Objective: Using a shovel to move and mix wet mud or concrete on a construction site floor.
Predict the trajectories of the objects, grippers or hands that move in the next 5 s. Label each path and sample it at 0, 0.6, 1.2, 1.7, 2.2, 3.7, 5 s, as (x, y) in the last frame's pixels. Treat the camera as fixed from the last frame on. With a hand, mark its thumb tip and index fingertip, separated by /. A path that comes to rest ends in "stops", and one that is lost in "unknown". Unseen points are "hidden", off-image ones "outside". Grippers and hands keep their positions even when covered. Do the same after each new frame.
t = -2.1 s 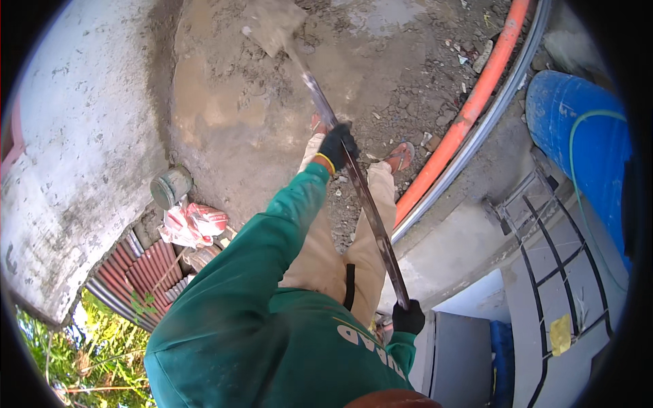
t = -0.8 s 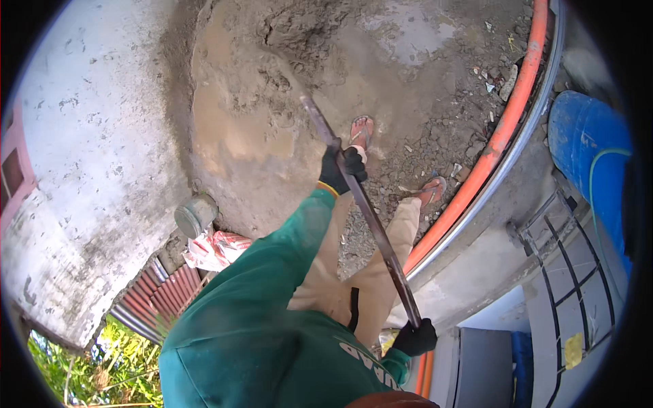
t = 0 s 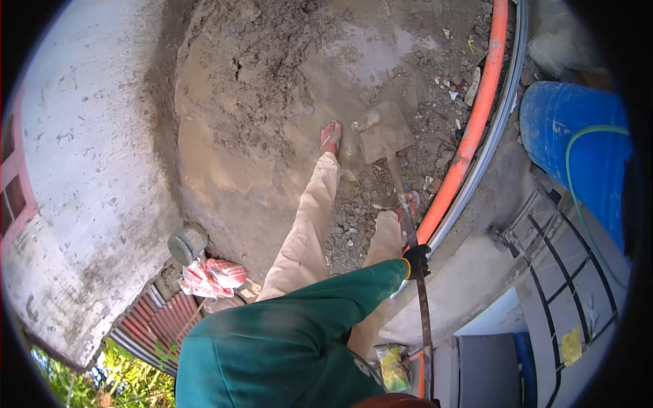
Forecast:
long-handled shovel: (410, 226) (348, 140) (304, 192) (394, 202) (333, 111) (419, 210) (286, 191)
left hand: (428, 245)/(422, 251) (352, 117)/(353, 121) (289, 155)/(291, 170) (404, 192)/(401, 202) (337, 90)/(341, 92) (439, 218)/(433, 225) (268, 168)/(274, 181)
right hand: (419, 398)/(426, 398) (407, 281)/(411, 285) (407, 303)/(410, 314) (420, 360)/(425, 363) (403, 236)/(412, 245) (451, 386)/(456, 387) (411, 299)/(416, 306)

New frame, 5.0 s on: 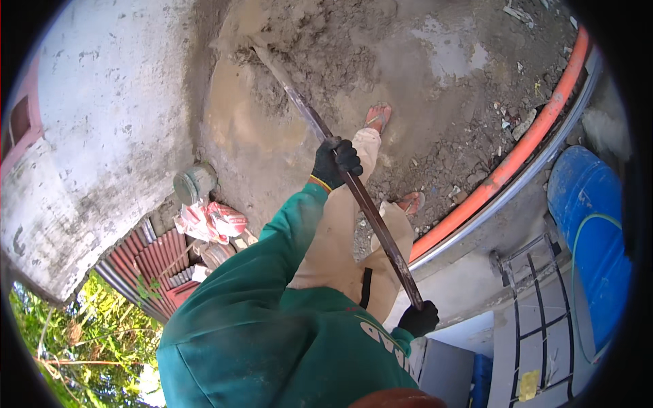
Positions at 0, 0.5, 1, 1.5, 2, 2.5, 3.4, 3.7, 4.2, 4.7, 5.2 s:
long-handled shovel: (341, 165) (424, 229) (390, 159) (336, 157) (343, 186) (411, 267) (302, 198) (313, 180) (383, 245) (343, 194) (307, 210)
left hand: (332, 138)/(334, 153) (440, 240)/(433, 246) (394, 125)/(393, 129) (341, 151)/(337, 163) (354, 195)/(351, 207) (425, 278)/(414, 282) (308, 172)/(305, 178) (317, 165)/(317, 169) (398, 251)/(390, 259) (347, 160)/(345, 163) (313, 197)/(312, 199)
right hand: (419, 300)/(422, 308) (406, 387)/(409, 392) (433, 291)/(437, 298) (392, 335)/(390, 346) (397, 340)/(402, 342) outside (352, 326)/(354, 327) (374, 314)/(378, 314) (404, 388)/(408, 391) (377, 308)/(381, 312) (344, 333)/(350, 336)

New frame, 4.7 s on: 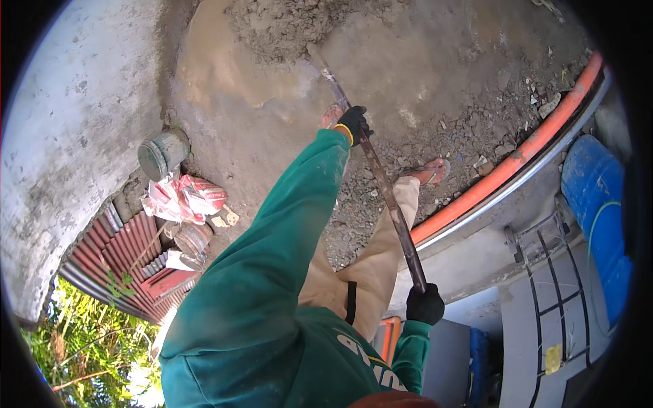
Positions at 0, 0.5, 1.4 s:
long-handled shovel: (367, 150) (317, 173) (339, 120)
left hand: (363, 108)/(362, 112) (326, 155)/(323, 159) (345, 114)/(337, 119)
right hand: (418, 292)/(425, 296) (376, 326)/(383, 328) (428, 275)/(435, 278)

